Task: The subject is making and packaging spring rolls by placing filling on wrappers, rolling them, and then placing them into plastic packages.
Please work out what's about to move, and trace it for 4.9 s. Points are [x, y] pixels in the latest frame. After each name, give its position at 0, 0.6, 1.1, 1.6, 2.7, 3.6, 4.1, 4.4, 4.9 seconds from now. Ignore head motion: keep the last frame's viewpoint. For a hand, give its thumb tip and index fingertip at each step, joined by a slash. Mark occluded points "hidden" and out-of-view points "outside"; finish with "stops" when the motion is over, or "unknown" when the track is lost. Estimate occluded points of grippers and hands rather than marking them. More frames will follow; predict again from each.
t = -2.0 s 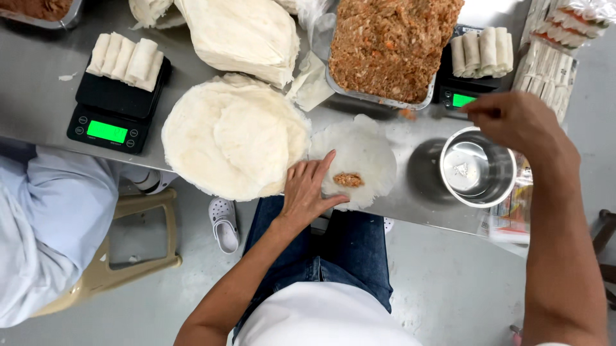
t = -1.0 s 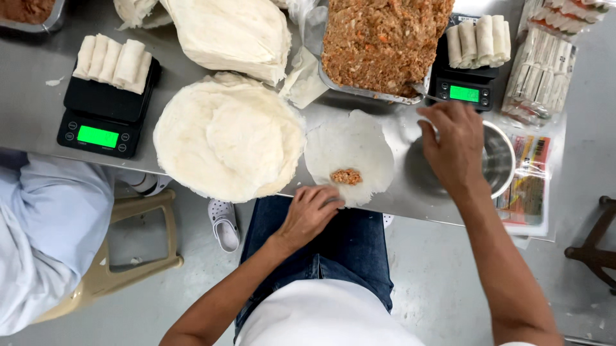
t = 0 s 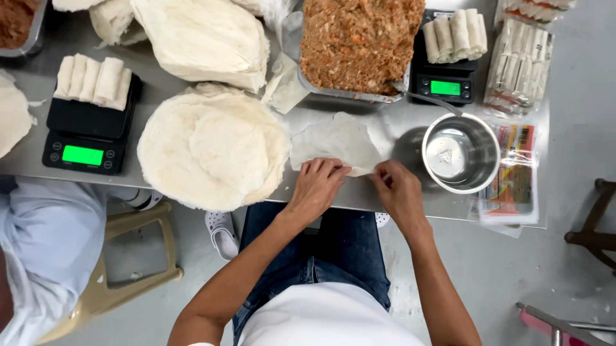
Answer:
spring roll wrapper with filling: [339, 148] [337, 164] [338, 170] [336, 168] [340, 161] [336, 147] [334, 161] [352, 166] [487, 20]
left hand: [343, 180]/[348, 171] [329, 188]/[339, 179] [349, 208]/[341, 189] [348, 206]/[346, 183] [335, 166]/[333, 168] [333, 153]/[335, 144] [338, 168]/[345, 137] [353, 172]/[360, 158] [348, 176]/[348, 167]
right hand: [368, 180]/[373, 175] [348, 197]/[336, 190] [442, 160]/[425, 147] [358, 144]/[333, 138] [350, 173]/[344, 168] [346, 148]/[340, 145] [344, 163]/[339, 152] [353, 176]/[352, 157] [497, 16]/[500, 14]

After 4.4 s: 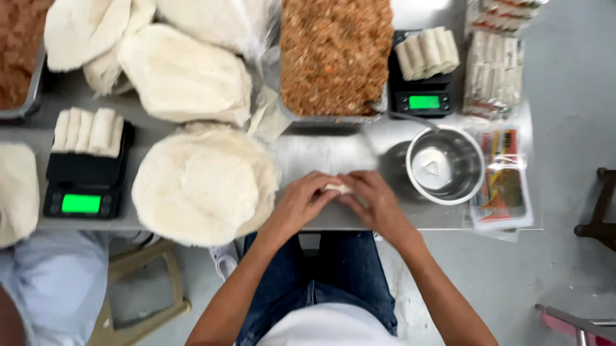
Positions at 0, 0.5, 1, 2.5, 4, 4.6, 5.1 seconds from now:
spring roll wrapper with filling: [338, 188] [452, 37] [452, 43] [452, 43] [452, 43] [452, 43] [461, 44]
printed plastic bag: [502, 178] [502, 178] [495, 171] [325, 210] [350, 175] [323, 178] [323, 178]
white spring roll: hidden hidden hidden hidden hidden [432, 46] [445, 39]
left hand: [338, 195]/[343, 180] [335, 198]/[334, 190] [303, 201]/[303, 185] [301, 228]/[280, 205] [301, 187]/[292, 167] [385, 122]/[390, 112] [450, 55]/[439, 39]
right hand: [340, 198]/[337, 180] [461, 32]/[464, 30] [524, 172]/[526, 159] [330, 213]/[334, 221] [352, 154]/[338, 128] [471, 105]/[460, 106] [460, 43]/[461, 40]

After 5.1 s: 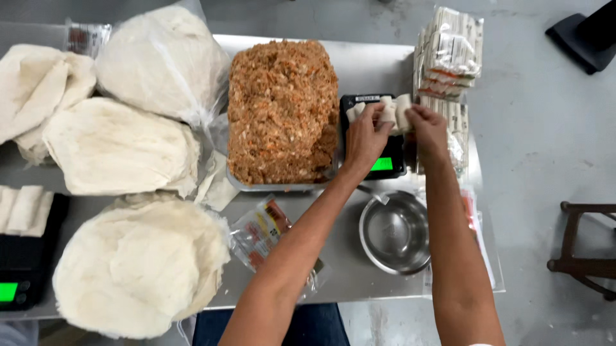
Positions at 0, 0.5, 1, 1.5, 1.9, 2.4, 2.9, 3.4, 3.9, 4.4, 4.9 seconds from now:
spring roll wrapper with filling: [404, 112] [326, 238] [271, 277] [258, 281] [254, 276] [273, 254] [277, 268] [273, 281] [254, 279] [257, 273] [256, 287]
white spring roll: [386, 111] [279, 249] [247, 282] [245, 287] [239, 287] [258, 262] [262, 275] [258, 288] [240, 287] [244, 280] [241, 296]
white spring roll: hidden [366, 131] [366, 131] [366, 131] [366, 131] [368, 173] [280, 273] [284, 276] [263, 271] [267, 266] [266, 285]
white spring roll: hidden [352, 131] [352, 131] [352, 131] [352, 131] [352, 131] [352, 131] [352, 131] [352, 131] [353, 171] [290, 266]
left hand: [393, 125]/[382, 110] [299, 256]/[293, 228] [253, 274]/[249, 259] [265, 287]/[257, 263] [259, 271]/[265, 257] [275, 249]/[280, 235] [279, 263]/[282, 252] [282, 276]/[281, 269] [275, 257]/[278, 250] [282, 258]/[284, 243] [283, 278]/[282, 262]
right hand: [404, 111]/[406, 107] [338, 239]/[337, 218] [280, 279]/[281, 256] [251, 303]/[263, 266] [338, 200]/[336, 188] [361, 183]/[368, 162] [303, 274]/[290, 259] [292, 281]/[293, 256] [343, 172]/[348, 165] [354, 181]/[357, 159] [294, 277]/[292, 256]

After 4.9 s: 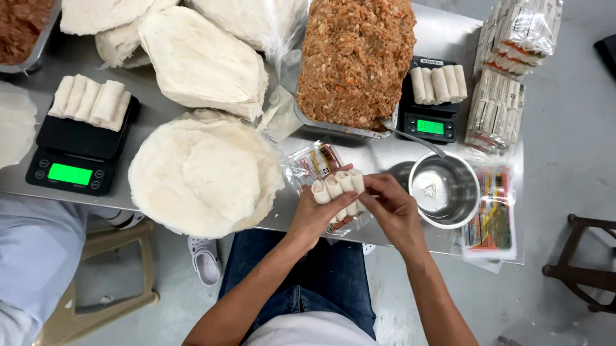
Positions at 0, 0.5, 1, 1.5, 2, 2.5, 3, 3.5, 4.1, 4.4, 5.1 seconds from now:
spring roll wrapper with filling: [336, 194] [323, 196] [327, 200] [326, 202] [324, 222] [412, 231] [346, 240] hidden hidden hidden hidden
printed plastic bag: [322, 183] [322, 183] [322, 183] [322, 183] [322, 183] [324, 186] [326, 195] [338, 194] [319, 215] [342, 208] [313, 203]
white spring roll: [323, 199] [312, 199] [313, 203] [315, 209] [316, 232] [400, 230] hidden hidden hidden hidden hidden
white spring roll: [347, 192] [335, 189] [339, 197] [336, 199] [331, 214] [424, 232] [354, 239] hidden hidden hidden hidden
white spring roll: [359, 188] [346, 187] [354, 194] [348, 197] [337, 204] [434, 233] [361, 237] hidden hidden hidden hidden
white spring roll: [440, 85] [440, 83] [373, 188] [357, 192] [340, 195] [447, 234] [371, 237] hidden hidden hidden hidden
left hand: [360, 192]/[358, 180] [340, 179]/[342, 174] [350, 194]/[350, 173] [354, 206]/[345, 177] [328, 189]/[325, 170] [364, 242]/[358, 207] [351, 232]/[348, 231] [365, 251]/[369, 244] [356, 269]/[363, 265] [312, 236]/[300, 194] [254, 170]/[285, 159]
right hand: [360, 199]/[362, 180] [437, 89]/[444, 77] [375, 194]/[378, 172] [340, 222]/[360, 181] [335, 236]/[365, 192] [420, 246]/[450, 227] [355, 253]/[372, 231] [359, 241]/[370, 215] [355, 226]/[349, 214] [358, 210]/[350, 172] [415, 90]/[427, 91]

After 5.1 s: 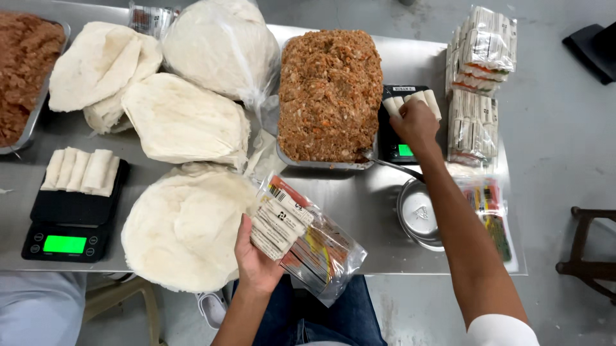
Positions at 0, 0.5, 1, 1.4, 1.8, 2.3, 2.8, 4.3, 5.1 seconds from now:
printed plastic bag: [306, 238] [291, 225] [304, 212] [304, 224] [311, 227] [330, 239] [331, 244] [310, 246] [323, 238]
white spring roll: [394, 109] [454, 205] [382, 240] [338, 215] [337, 211] [356, 229] hidden hidden hidden
left hand: [243, 216]/[273, 200] [225, 211]/[258, 191] [234, 215]/[267, 189] [228, 236]/[267, 206] [244, 238]/[270, 213] [304, 244]/[299, 221] [337, 226]/[325, 205] [327, 281]/[332, 288] [386, 199]/[389, 174]
right hand: [392, 115]/[403, 114] [466, 199]/[468, 188] [407, 242]/[405, 226] [358, 231]/[361, 214] [353, 234]/[357, 215] [370, 242]/[369, 224] [355, 247]/[349, 245] [307, 256]/[302, 228] [424, 142]/[419, 137]

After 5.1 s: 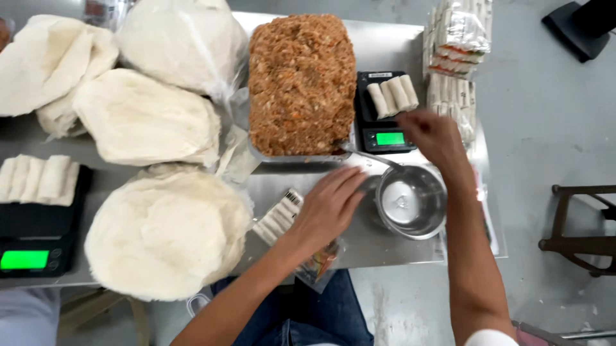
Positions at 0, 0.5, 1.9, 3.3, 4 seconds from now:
bunch of three spring rolls: [383, 99] [397, 94] [350, 170] [351, 241] [344, 246]
left hand: [361, 193]/[363, 167] [380, 109]/[384, 108] [363, 163]/[361, 148] [355, 231]/[357, 226] [354, 236]/[357, 231]
right hand: [399, 132]/[394, 127] [420, 95]/[419, 84] [370, 167]/[371, 150] [367, 233]/[367, 218] [355, 250]/[360, 224]

